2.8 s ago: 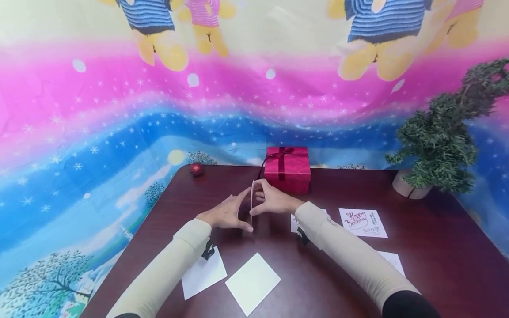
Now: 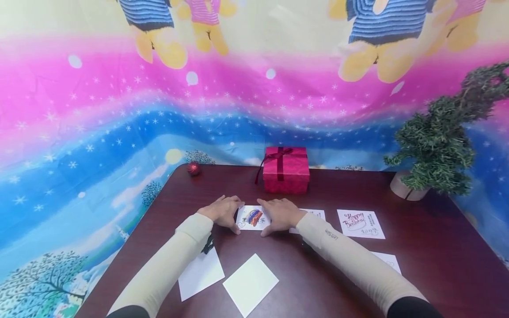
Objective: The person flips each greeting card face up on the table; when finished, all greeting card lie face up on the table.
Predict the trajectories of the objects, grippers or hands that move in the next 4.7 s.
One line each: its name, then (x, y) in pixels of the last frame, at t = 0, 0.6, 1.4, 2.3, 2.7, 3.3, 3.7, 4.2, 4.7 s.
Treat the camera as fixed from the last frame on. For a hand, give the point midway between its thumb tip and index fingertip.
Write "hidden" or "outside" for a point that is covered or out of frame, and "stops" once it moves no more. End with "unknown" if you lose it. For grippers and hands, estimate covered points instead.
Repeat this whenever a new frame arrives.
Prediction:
white Happy Birthday card: (251, 285) (251, 285) (251, 285) (254, 287) (256, 284) (258, 275) (262, 272) (267, 266) (271, 245)
left hand: (245, 218) (239, 219) (242, 273) (245, 292) (244, 291) (244, 281) (248, 277) (253, 271) (271, 246)
right hand: (261, 218) (246, 218) (243, 277) (261, 289) (263, 283) (267, 276) (273, 272) (274, 268) (272, 247)

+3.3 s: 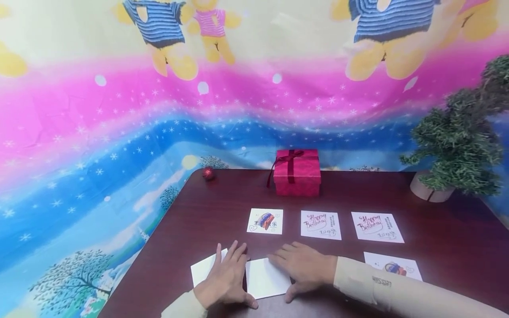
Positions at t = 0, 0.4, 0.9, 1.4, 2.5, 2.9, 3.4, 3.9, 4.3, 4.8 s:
white Happy Birthday card: (268, 277) (272, 274) (276, 268) (281, 247) (280, 229) (278, 228) (286, 235) (299, 251) (318, 260) (329, 264)
left hand: (255, 282) (259, 279) (264, 273) (281, 248) (285, 234) (277, 235) (289, 237) (295, 254) (311, 263) (319, 267)
right hand: (278, 278) (284, 275) (285, 271) (282, 249) (280, 230) (284, 228) (284, 233) (308, 250) (323, 258) (337, 263)

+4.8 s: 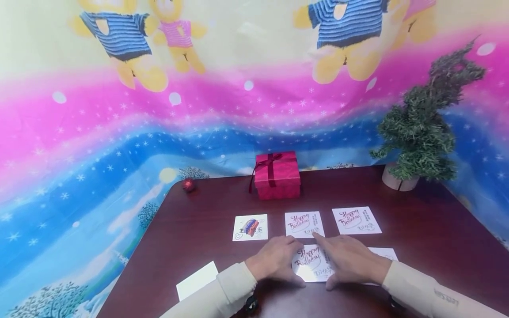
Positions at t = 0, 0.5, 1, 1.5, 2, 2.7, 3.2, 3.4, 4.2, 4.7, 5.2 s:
white Happy Birthday card: (197, 281) (197, 281) (197, 281) (197, 281) (197, 281) (198, 288) (197, 283) (199, 283) (210, 269) (240, 253) (255, 251)
left hand: (306, 266) (305, 267) (304, 266) (265, 245) (219, 257) (207, 278) (209, 288) (208, 289) (218, 271) (231, 259) (244, 253)
right hand: (322, 261) (322, 263) (317, 261) (282, 242) (243, 249) (211, 282) (209, 283) (209, 283) (219, 270) (247, 250) (253, 248)

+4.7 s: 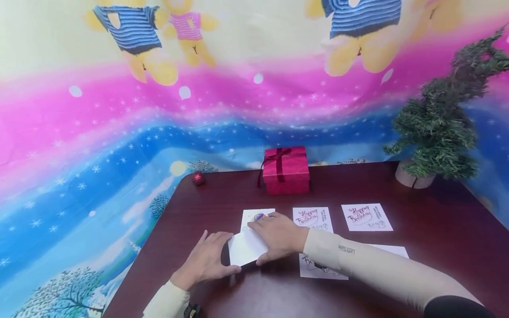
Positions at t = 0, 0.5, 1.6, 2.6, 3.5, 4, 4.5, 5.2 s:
white Happy Birthday card: (247, 247) (257, 242) (249, 236) (250, 236) (247, 234) (247, 235) (241, 225) (246, 224)
left hand: (239, 252) (251, 247) (242, 230) (248, 234) (244, 236) (247, 236) (242, 227) (251, 233)
right hand: (254, 244) (261, 241) (250, 228) (254, 233) (254, 220) (254, 217) (253, 226) (251, 223)

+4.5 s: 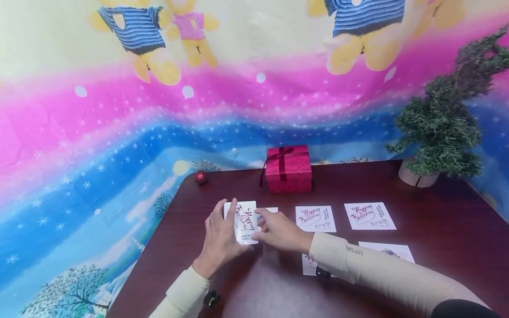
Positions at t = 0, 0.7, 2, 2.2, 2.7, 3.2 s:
white Happy Birthday card: (244, 222) (250, 222) (255, 239) (256, 245) (256, 251) (257, 252)
left hand: (245, 225) (255, 231) (255, 240) (254, 245) (253, 251) (253, 252)
right hand: (256, 224) (254, 221) (262, 238) (265, 242) (265, 248) (265, 251)

